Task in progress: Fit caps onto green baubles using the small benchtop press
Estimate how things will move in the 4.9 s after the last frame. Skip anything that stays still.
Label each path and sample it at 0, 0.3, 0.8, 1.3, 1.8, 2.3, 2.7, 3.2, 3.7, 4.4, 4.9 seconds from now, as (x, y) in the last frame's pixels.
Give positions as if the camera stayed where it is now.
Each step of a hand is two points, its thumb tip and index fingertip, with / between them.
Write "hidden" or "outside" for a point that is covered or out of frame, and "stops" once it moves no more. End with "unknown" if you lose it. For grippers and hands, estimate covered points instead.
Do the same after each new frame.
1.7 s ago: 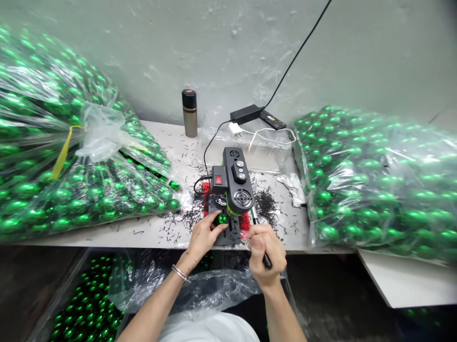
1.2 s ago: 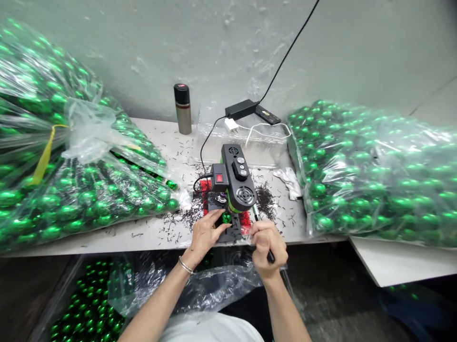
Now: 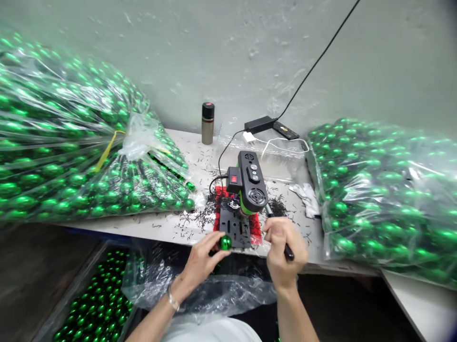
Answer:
black-handled press lever: (281, 235) (274, 237) (273, 239) (271, 240) (280, 236) (277, 239) (275, 240) (264, 242) (260, 240) (272, 239) (271, 241)
shiny green bauble: (190, 187) (190, 187) (194, 179) (224, 219) (229, 215) (237, 219) (238, 219) (238, 219) (237, 222) (227, 276) hidden
left hand: (228, 249)/(227, 233) (203, 205)/(205, 200) (199, 185)/(196, 177) (221, 216)/(221, 213) (230, 218)/(227, 211) (235, 224)/(233, 217) (237, 226)/(235, 217) (239, 228)/(237, 217) (239, 226)/(237, 216) (195, 195)/(202, 191) (185, 176)/(186, 173)
right hand: (273, 227)/(266, 243) (268, 232)/(262, 247) (267, 234)/(260, 245) (264, 235)/(260, 247) (271, 227)/(266, 241) (267, 232)/(264, 244) (267, 235)/(262, 246) (262, 248)/(252, 250) (257, 245)/(250, 249) (266, 233)/(261, 248) (266, 235)/(260, 248)

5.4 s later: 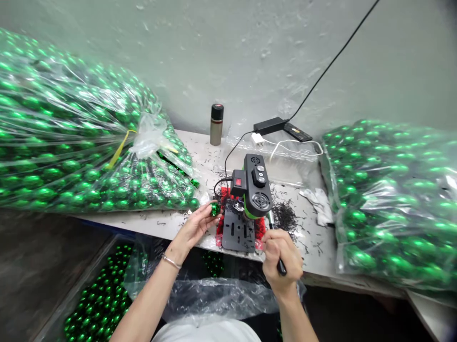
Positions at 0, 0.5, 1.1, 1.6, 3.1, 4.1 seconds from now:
black-handled press lever: (276, 247) (276, 247) (282, 230) stops
shiny green bauble: (214, 209) (223, 224) (223, 248) (315, 330) hidden hidden
clear bauble bag with yellow tie: (89, 138) (89, 138) (89, 138) (89, 138) (6, 126) outside
left hand: (213, 207)/(216, 202) (221, 223)/(225, 216) (224, 240)/(225, 243) (221, 250)/(220, 259) (157, 209)/(164, 210) (155, 196)/(150, 182)
right hand: (268, 241)/(263, 253) (269, 242)/(263, 253) (237, 262)/(247, 239) (303, 327)/(313, 312) (176, 211)/(172, 196) (194, 198)/(190, 196)

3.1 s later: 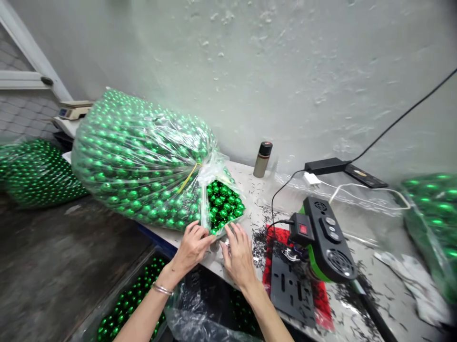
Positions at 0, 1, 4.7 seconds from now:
clear bauble bag with yellow tie: (150, 166) (140, 164) (140, 158)
left hand: (210, 237)/(214, 239) (211, 224)/(207, 209) (197, 223)/(204, 214)
right hand: (225, 243)/(224, 226) (246, 234)/(240, 230) (201, 194)/(200, 192)

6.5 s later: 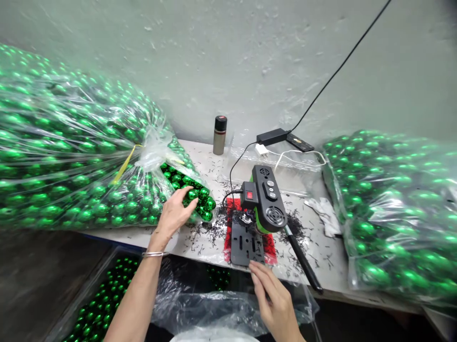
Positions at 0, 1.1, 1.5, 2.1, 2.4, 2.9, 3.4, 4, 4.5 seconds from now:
black-handled press lever: (303, 260) (303, 260) (303, 260) (303, 260) (302, 261) (282, 268) (278, 266) (296, 266) (296, 266)
shiny green bauble: (193, 195) (240, 258) (235, 241) (249, 239) (249, 239) (250, 239) (250, 239) hidden hidden
left hand: (197, 199)/(194, 188) (240, 256)/(241, 247) (238, 241)/(236, 238) (253, 244)/(250, 234) (252, 244)/(250, 234) (253, 244)/(251, 233) (253, 243)/(250, 232) (216, 226)/(215, 214) (219, 222)/(216, 214)
right hand: (258, 281)/(249, 267) (246, 270)/(244, 257) (256, 275)/(249, 263) (285, 282)/(284, 263) (289, 266)/(284, 255) (280, 271)/(268, 271) (276, 268)/(268, 270) (292, 254)/(284, 272) (290, 256)/(282, 271)

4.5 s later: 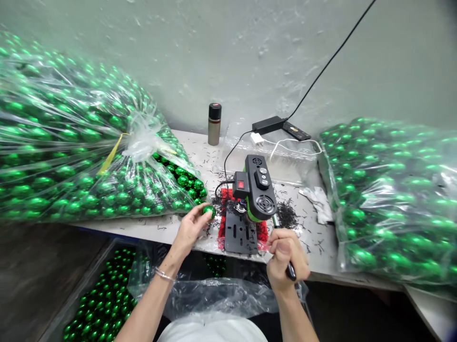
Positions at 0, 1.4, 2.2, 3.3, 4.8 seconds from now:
black-handled press lever: (284, 251) (279, 253) (268, 252) (283, 251) (282, 253)
shiny green bauble: (209, 212) (242, 228) (243, 228) hidden hidden
shiny green bauble: hidden (204, 207) (204, 207) (209, 205) (243, 227)
left hand: (211, 211)/(208, 204) (243, 232)/(241, 221) (245, 231)/(243, 220) (214, 210)/(213, 197) (245, 233)/(243, 222)
right hand: (278, 241)/(270, 255) (275, 250)/(265, 256) (267, 251)/(258, 256) (278, 241)/(270, 255) (276, 247)/(266, 254)

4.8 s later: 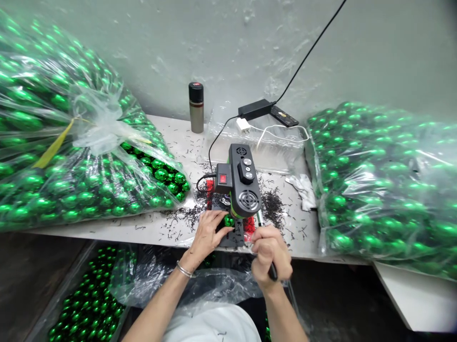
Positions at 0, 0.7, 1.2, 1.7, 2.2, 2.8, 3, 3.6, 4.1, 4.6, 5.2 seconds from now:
black-handled press lever: (267, 250) (262, 249) (271, 246) (269, 246) (270, 246) (270, 247) (270, 247) (250, 243) (276, 249) (271, 249) (270, 248)
shiny green bauble: (228, 221) (226, 224) (186, 293) hidden hidden hidden hidden hidden hidden hidden hidden
shiny green bauble: hidden hidden hidden hidden (199, 222) (225, 220) (227, 223) (227, 221) (205, 246) (147, 289) hidden
left hand: (232, 226)/(230, 215) (233, 225)/(231, 214) (192, 213)/(192, 201) (189, 181)/(187, 181) (210, 215)/(208, 208) (226, 221)/(224, 211) (229, 225)/(228, 215) (231, 225)/(229, 215) (218, 251)/(213, 231) (189, 190)/(193, 190) (206, 211)/(208, 204)
right hand: (261, 244)/(251, 251) (261, 245)/(250, 252) (265, 235)/(256, 251) (263, 236)/(255, 253) (264, 236)/(256, 253) (262, 238)/(255, 252) (262, 240)/(256, 253) (248, 249)/(241, 249) (272, 231)/(263, 254) (267, 236)/(258, 254) (266, 237)/(255, 254)

